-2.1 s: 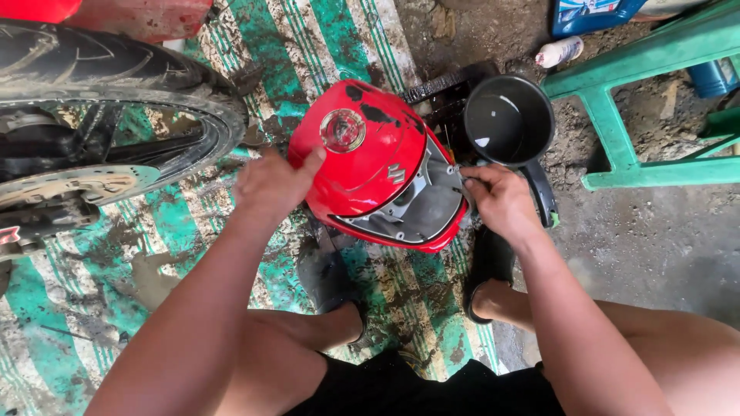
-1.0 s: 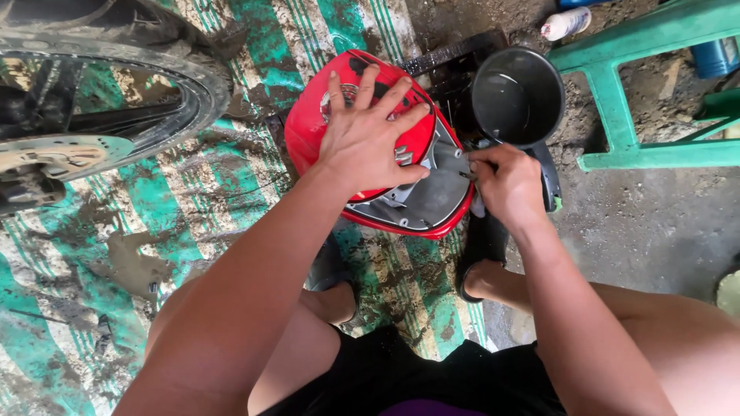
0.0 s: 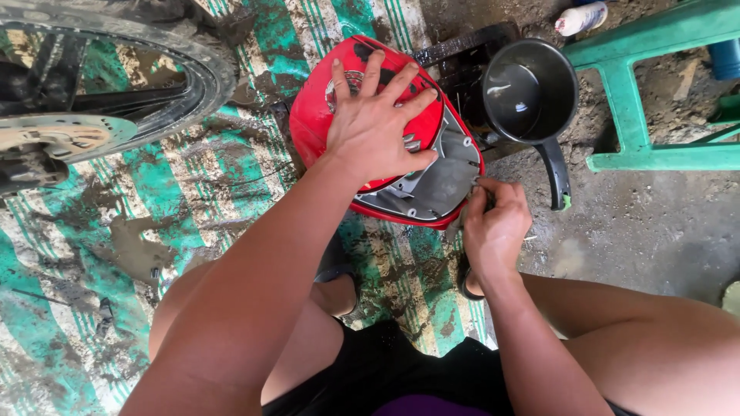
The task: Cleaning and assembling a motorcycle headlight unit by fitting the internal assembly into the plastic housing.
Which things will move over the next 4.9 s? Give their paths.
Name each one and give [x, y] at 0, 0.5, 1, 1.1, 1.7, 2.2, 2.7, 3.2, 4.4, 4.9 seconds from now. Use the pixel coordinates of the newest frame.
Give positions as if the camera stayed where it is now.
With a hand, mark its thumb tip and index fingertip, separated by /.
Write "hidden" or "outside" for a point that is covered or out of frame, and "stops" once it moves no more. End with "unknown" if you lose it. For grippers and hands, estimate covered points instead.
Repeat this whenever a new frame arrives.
red motorcycle headlight housing: [384, 134] [387, 130] [384, 164] [384, 164] [387, 156] [396, 166] [396, 171] stops
small grey rag: [462, 215] [460, 212] [465, 197] [466, 195] [472, 155] [497, 161] [495, 166] [483, 137] [490, 160] [483, 140]
left hand: [430, 155]/[430, 89] [433, 152]/[430, 86] [423, 165]/[390, 101] [418, 163]/[389, 108] [411, 157]/[389, 107] [438, 166]/[448, 116] [464, 150]/[458, 142] [457, 131]/[450, 145] [451, 133]/[449, 142] [446, 123]/[447, 141]
right hand: [481, 192]/[478, 186] [479, 191]/[481, 190] [471, 189]/[476, 178] [470, 182]/[471, 173] [474, 142]/[469, 138] [496, 168]/[511, 141] [493, 173]/[496, 163] [489, 146]/[488, 136] [490, 163]/[492, 156] [486, 147]/[484, 136]

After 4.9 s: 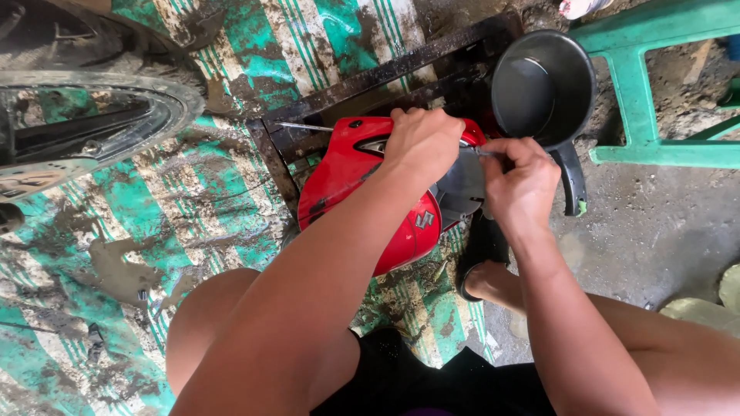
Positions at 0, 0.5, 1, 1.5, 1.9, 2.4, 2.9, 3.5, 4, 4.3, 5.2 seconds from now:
red motorcycle headlight housing: [390, 191] [387, 188] [387, 184] [388, 185] [386, 186] [386, 187] [401, 196] [408, 186] [404, 186] [412, 180] [411, 184]
small grey rag: [483, 154] [472, 142] [482, 157] [486, 184] [478, 195] [480, 193] [487, 184] [479, 187] [476, 195] [488, 166] [473, 204]
left hand: [443, 133]/[444, 151] [437, 129]/[440, 149] [445, 138]/[439, 149] [447, 143]/[442, 141] [440, 147]/[438, 135] [443, 146]/[444, 131] [425, 136]/[421, 107] [424, 118]/[423, 80] [417, 121]/[428, 84] [410, 121]/[427, 83] [462, 166]/[469, 97]
right hand: [486, 160]/[484, 150] [478, 148]/[477, 141] [481, 159]/[481, 152] [486, 189]/[487, 185] [476, 195]/[480, 192] [479, 194]/[483, 193] [483, 173]/[491, 165] [476, 193]/[481, 191] [476, 198]/[477, 196] [487, 169]/[490, 166] [472, 204]/[475, 204]

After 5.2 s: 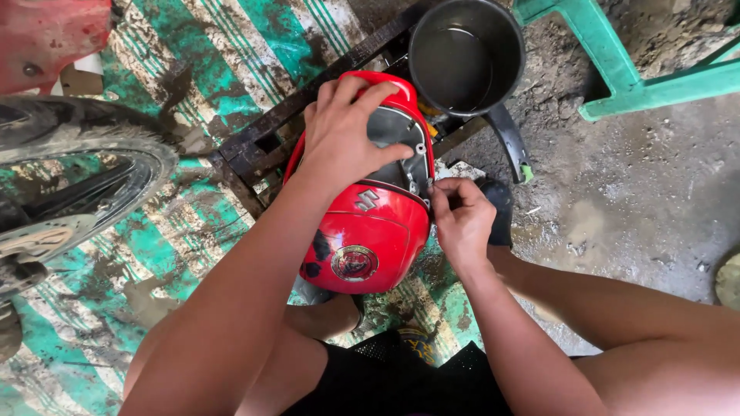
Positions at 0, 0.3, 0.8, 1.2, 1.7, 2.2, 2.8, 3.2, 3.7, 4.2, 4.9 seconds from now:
red motorcycle headlight housing: [361, 185] [363, 183] [360, 181] [357, 188] [360, 191] [348, 211] [343, 195] [340, 195] [344, 196] [343, 195] [344, 188]
small grey rag: [434, 191] [431, 161] [432, 170] [427, 165] [430, 161] [421, 149] [409, 134] [405, 131] [395, 136] [380, 121] [373, 107]
left hand: [407, 156]/[394, 90] [391, 122]/[397, 94] [390, 119]/[397, 94] [387, 119]/[392, 95] [390, 117]/[397, 94] [400, 164]/[413, 144] [339, 131]/[329, 90] [344, 130]/[336, 97] [347, 132]/[341, 98] [347, 130]/[338, 98] [343, 120]/[334, 87]
right hand: [433, 190]/[434, 190] [431, 159]/[431, 158] [429, 169]/[435, 164] [427, 163]/[430, 161] [429, 159]/[431, 157] [477, 142]/[474, 138] [411, 139]/[409, 124] [403, 128]/[400, 114] [394, 138]/[392, 129] [384, 123]/[382, 115] [373, 103]/[372, 103]

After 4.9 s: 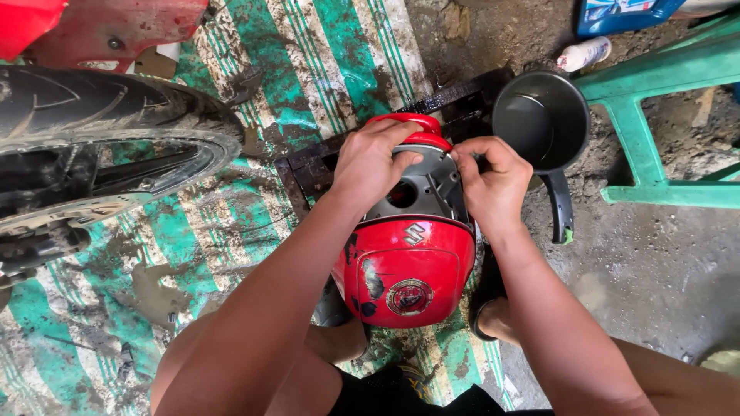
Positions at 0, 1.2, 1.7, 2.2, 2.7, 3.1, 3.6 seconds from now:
red motorcycle headlight housing: [405, 221] [405, 214] [405, 216] [404, 218] [405, 219] [400, 214] [384, 183]
small grey rag: [454, 156] [449, 140] [458, 152] [457, 153] [452, 149] [469, 197] [470, 199]
left hand: [420, 159]/[422, 129] [417, 149]/[419, 116] [418, 149]/[420, 119] [419, 152]/[420, 121] [420, 153]/[421, 121] [413, 149]/[413, 118] [404, 175]/[377, 109]
right hand: [454, 152]/[456, 152] [450, 144]/[447, 136] [462, 155]/[455, 149] [464, 157]/[455, 152] [462, 154]/[452, 149] [472, 205]/[463, 197] [474, 201]/[470, 188]

